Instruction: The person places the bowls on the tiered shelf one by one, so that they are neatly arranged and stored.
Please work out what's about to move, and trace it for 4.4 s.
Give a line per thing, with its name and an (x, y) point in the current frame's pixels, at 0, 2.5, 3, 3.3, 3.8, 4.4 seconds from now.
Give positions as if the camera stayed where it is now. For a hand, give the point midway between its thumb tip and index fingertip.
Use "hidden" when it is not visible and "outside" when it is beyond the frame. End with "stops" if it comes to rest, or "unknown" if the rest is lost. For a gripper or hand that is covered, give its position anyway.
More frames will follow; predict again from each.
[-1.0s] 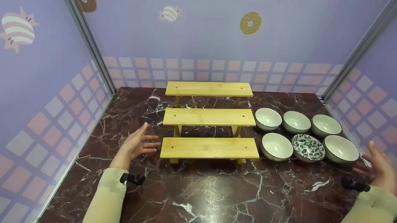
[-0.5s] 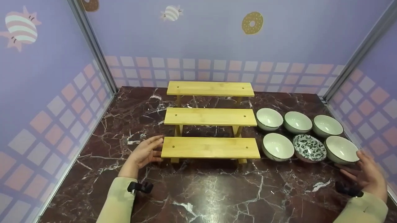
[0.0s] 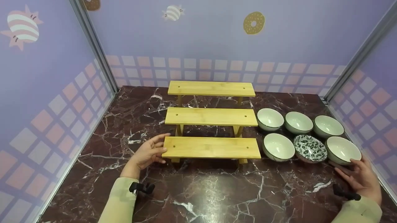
large white bowl with dark rim: hidden (334, 122) (303, 106) (283, 97) (258, 85) hidden

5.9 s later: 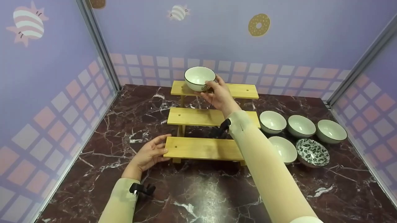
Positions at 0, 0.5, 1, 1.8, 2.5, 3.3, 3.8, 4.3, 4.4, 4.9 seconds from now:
right hand: (208, 76) (208, 75) (211, 76) (233, 86) (276, 104) (323, 135) (327, 146) (322, 151) (321, 151) (319, 152)

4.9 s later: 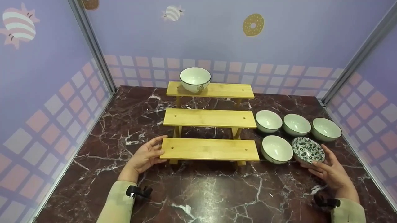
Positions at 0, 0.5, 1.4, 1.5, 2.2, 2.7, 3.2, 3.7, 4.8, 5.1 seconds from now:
floral patterned bowl: (308, 151) (312, 150) (320, 141) (321, 140) (316, 122) (298, 105) (279, 91) (263, 81) (233, 78) (228, 79)
right hand: (314, 150) (319, 149) (329, 143) (329, 142) (325, 121) (306, 103) (287, 88) (270, 78) (239, 74) (234, 75)

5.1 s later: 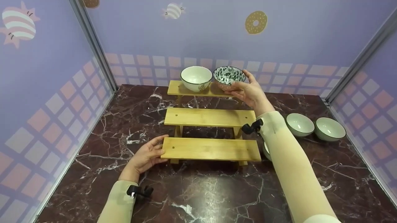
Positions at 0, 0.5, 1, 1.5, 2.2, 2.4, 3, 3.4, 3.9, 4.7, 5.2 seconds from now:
white bowl with dark rim: (267, 151) (267, 151) (267, 151) (267, 151) (267, 151) (267, 151) (267, 151) (267, 151) (282, 151) (281, 151) (285, 148)
right hand: (236, 74) (235, 75) (237, 75) (247, 83) (271, 104) (281, 111) (296, 131) (292, 141) (286, 144) (285, 145) (289, 143)

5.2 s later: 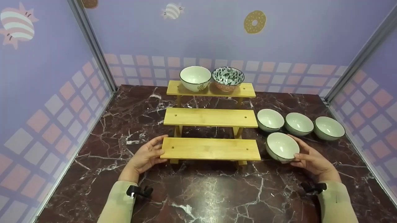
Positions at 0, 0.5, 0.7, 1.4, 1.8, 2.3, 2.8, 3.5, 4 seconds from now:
white bowl with dark rim: (282, 147) (286, 141) (286, 136) (272, 122) (256, 116) (234, 113) (213, 111) (197, 110) (198, 109)
right hand: (289, 143) (293, 136) (294, 133) (280, 118) (263, 112) (242, 109) (221, 107) (204, 106) (204, 106)

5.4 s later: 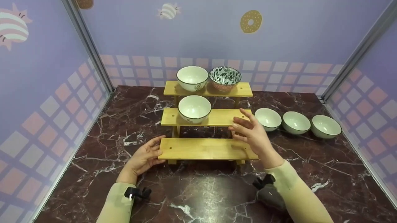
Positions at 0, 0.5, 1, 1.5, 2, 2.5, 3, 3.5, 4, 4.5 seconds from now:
white bowl with dark rim: (326, 126) (326, 126) (326, 126) (326, 126) (326, 126) (326, 126) (326, 126) (328, 127) (332, 125) (328, 118)
right hand: (235, 114) (266, 117) (296, 120) (325, 128) (332, 128) (327, 126) (326, 126) (329, 127) (333, 125) (331, 118)

